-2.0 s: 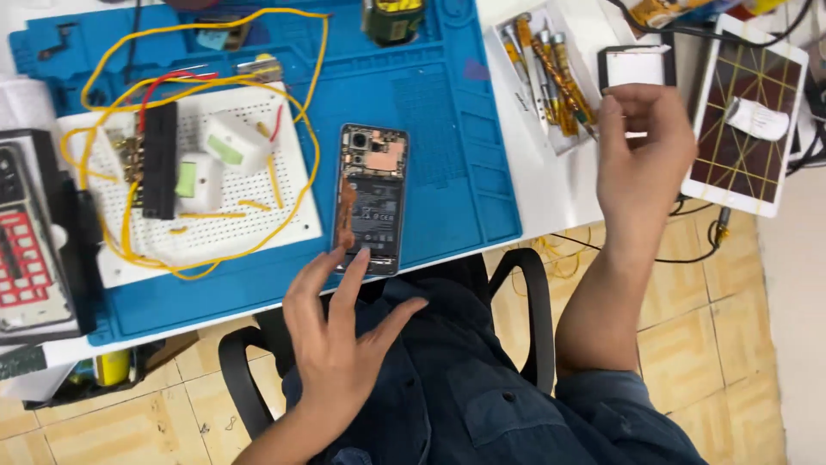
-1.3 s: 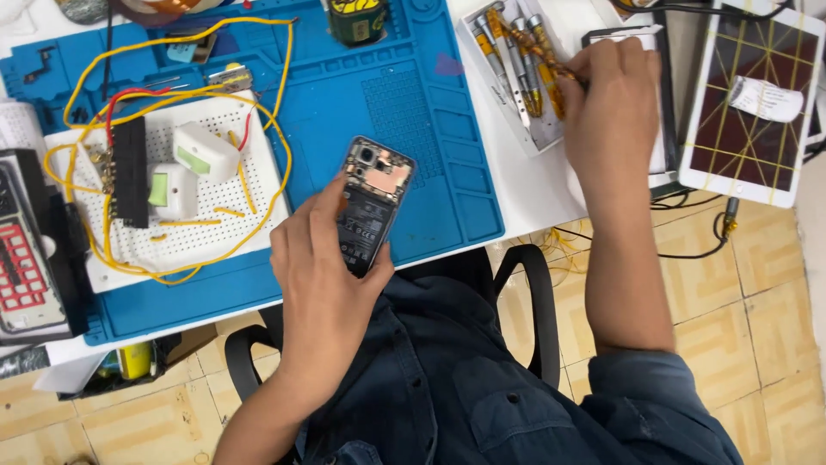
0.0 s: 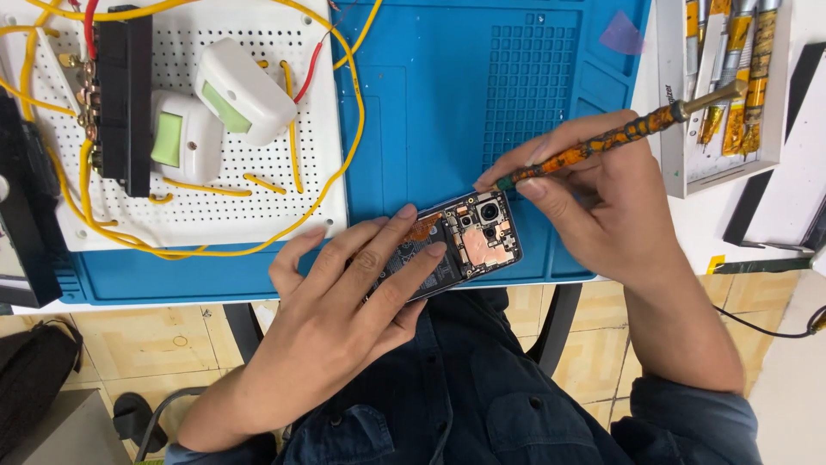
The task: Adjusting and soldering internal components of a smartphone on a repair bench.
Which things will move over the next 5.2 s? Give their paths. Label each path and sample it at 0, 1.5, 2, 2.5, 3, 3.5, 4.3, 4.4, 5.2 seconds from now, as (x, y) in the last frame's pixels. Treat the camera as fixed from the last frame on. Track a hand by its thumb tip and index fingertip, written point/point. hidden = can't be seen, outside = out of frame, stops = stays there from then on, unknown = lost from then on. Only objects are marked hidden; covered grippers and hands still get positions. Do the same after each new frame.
opened smartphone: (445, 248) (462, 220) (476, 219) (489, 214) (514, 219) (469, 239) (473, 237) (467, 245) (467, 247)
black phone battery: (421, 256) (457, 247) (473, 245) (490, 238) (535, 226) (490, 238) (491, 237) (485, 242) (484, 245)
orange tape-wrapped screwdriver with green tip: (619, 136) (756, 94) (754, 115) stops
left hand: (420, 284)/(434, 250) (484, 278)/(445, 227) (469, 307)/(459, 272) (460, 297)/(432, 288) (395, 335)/(386, 334) (458, 256)/(453, 248) (456, 251)/(438, 271) (464, 261)/(440, 277) (458, 282)/(452, 303)
right hand: (525, 180)/(539, 153) (738, 133)/(771, 119) (516, 214)/(518, 202) (446, 277)/(538, 215) (541, 281)/(572, 173) (512, 283)/(516, 240) (511, 261)/(514, 243) (507, 261)/(511, 246) (499, 275)/(514, 273)

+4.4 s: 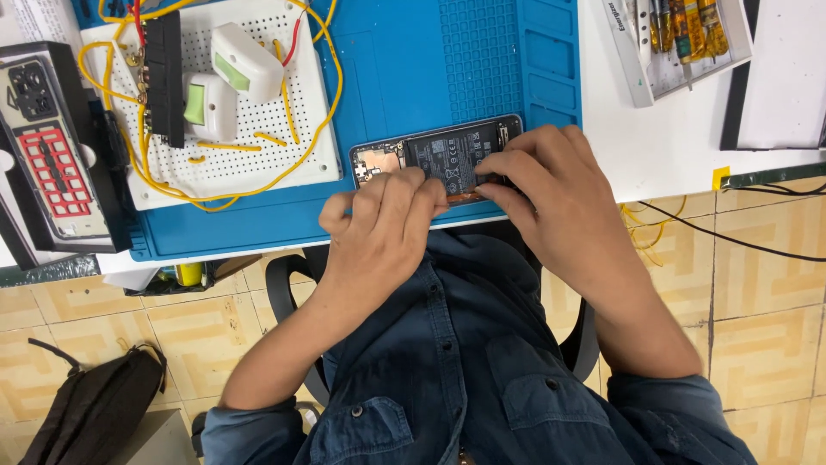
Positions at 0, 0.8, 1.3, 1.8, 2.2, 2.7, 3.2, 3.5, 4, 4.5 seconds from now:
left hand: (438, 179)/(419, 197) (434, 197)/(433, 220) (432, 205)/(433, 220) (433, 193)/(432, 219) (451, 204)/(441, 199) (452, 198)/(449, 201) (449, 188)/(446, 201) (451, 190)/(447, 204) (462, 217)/(453, 195) (452, 212)/(456, 197)
right hand: (484, 183)/(483, 166) (482, 201)/(490, 191) (474, 198)/(480, 189) (476, 190)/(485, 189) (476, 188)/(484, 187) (564, 142)/(567, 126) (695, 7)/(687, 0) (706, 11)/outside (681, 9)/outside (650, 14)/(652, 6)

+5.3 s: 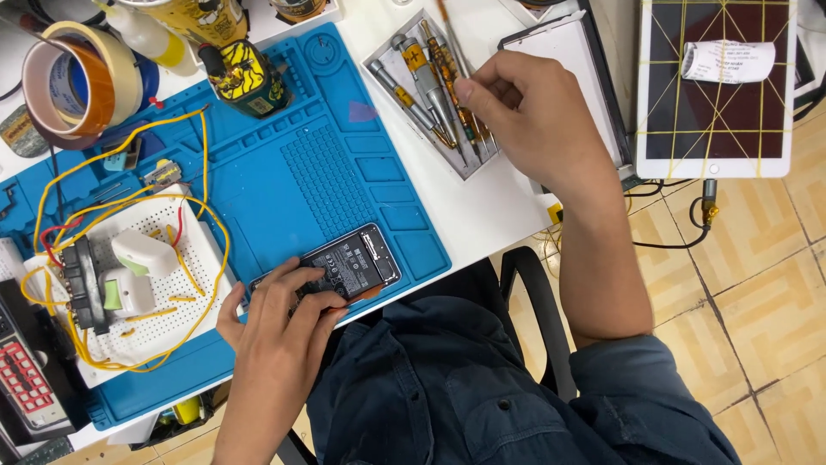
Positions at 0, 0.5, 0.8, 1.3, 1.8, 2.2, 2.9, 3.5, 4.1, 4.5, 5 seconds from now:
flat pry tool with yellow handle: hidden hidden hidden hidden (484, 102) (484, 102) (480, 100) (467, 127) (486, 208) (502, 275) (437, 276)
white cardboard tool tray: (432, 93) (432, 93) (432, 93) (432, 93) (443, 98) (443, 99) (449, 103) (454, 147) (391, 175) stops
left hand: (338, 315)/(337, 304) (339, 311)/(338, 305) (338, 311)/(336, 306) (343, 308)/(337, 299) (396, 123)/(416, 114) (391, 103)/(437, 85) (410, 95)/(443, 81) unknown
right hand: (465, 82)/(469, 107) (483, 134)/(487, 118) (477, 128)/(492, 121) (472, 124)/(480, 111) (456, 167)/(459, 137) (511, 138)/(511, 119) (490, 140)/(497, 127) (496, 133)/(505, 140) (530, 101)/(539, 134) (494, 266)/(496, 261) (435, 279)/(434, 269)

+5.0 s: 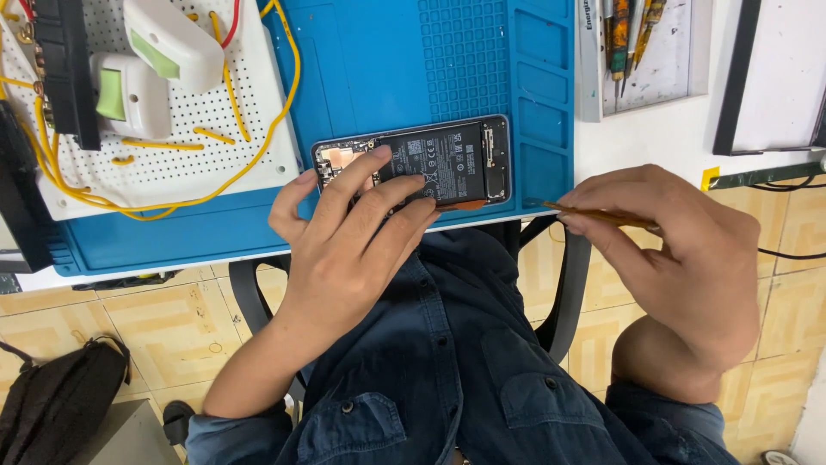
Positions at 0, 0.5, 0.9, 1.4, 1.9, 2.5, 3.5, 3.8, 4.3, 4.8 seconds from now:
opened smartphone: (413, 168) (413, 168) (415, 167) (416, 166) (413, 163) (413, 165) (413, 164) (413, 164) (404, 168) (426, 156)
black phone battery: (435, 164) (434, 162) (437, 162) (448, 161) (451, 158) (444, 153) outside stops
flat pry tool with yellow handle: (604, 217) (556, 226) (543, 214) (493, 263) (467, 260) (460, 252) outside (678, 4) stops
left hand: (425, 197)/(425, 204) (423, 187)/(422, 200) (423, 184)/(421, 201) (427, 194)/(429, 150) (398, 182)/(436, 141) (434, 193)/(468, 157) unknown
right hand: (569, 217)/(580, 204) (526, 231)/(532, 219) (512, 230)/(509, 204) (493, 244)/(478, 231) (460, 255)/(469, 248) (452, 239)/(463, 238) outside (472, 208)/(494, 133) (429, 218)/(415, 142) (404, 230)/(475, 193)

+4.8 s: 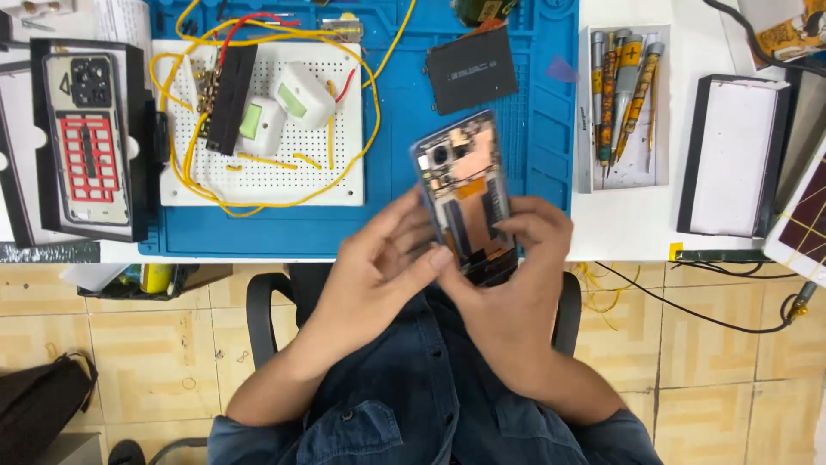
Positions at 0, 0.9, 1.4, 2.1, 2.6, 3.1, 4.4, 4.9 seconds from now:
opened smartphone: (466, 198) (450, 218) (450, 219) (442, 219) stops
left hand: (439, 255)/(419, 174) (426, 243)/(432, 189) stops
right hand: (446, 246)/(507, 221) (437, 194)/(430, 192) (431, 194)/(427, 195) (468, 194)/(467, 195) (457, 187)/(455, 188) (458, 200)/(458, 194) (458, 200)/(458, 195) (450, 191)/(442, 193)

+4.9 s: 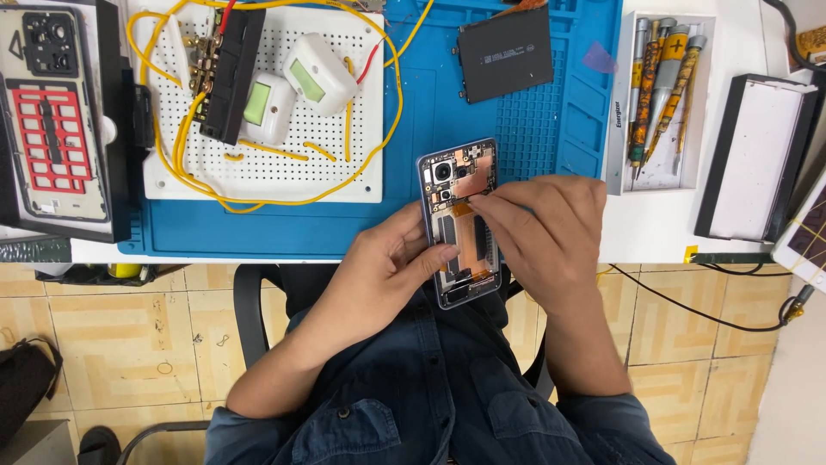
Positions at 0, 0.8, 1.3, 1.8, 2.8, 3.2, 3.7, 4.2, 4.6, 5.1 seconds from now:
opened smartphone: (461, 222) (465, 226) (467, 218) (471, 213) (467, 204) (471, 197) (466, 192) stops
orange tape-wrapped screwdriver with green tip: (645, 93) (645, 93) (645, 93) (645, 93) (641, 110) (708, 148) (636, 151) (615, 157) (609, 166) (598, 171)
left hand: (454, 251)/(460, 191) (460, 248)/(473, 199) (447, 226)/(437, 150) (454, 237)/(443, 168) (472, 221)/(489, 190) (463, 211)/(491, 193) (473, 214)/(487, 201) (496, 259)/(477, 214) (494, 247)/(474, 211) (490, 240)/(474, 209)
right hand: (480, 192)/(473, 195) (476, 214)/(488, 212) (499, 219)/(484, 191) (491, 221)/(481, 190) (650, 163)/(656, 128) (674, 200)/(687, 165) (550, 177)/(598, 150) (534, 185)/(568, 157) (528, 191)/(560, 165) (527, 189)/(564, 172)

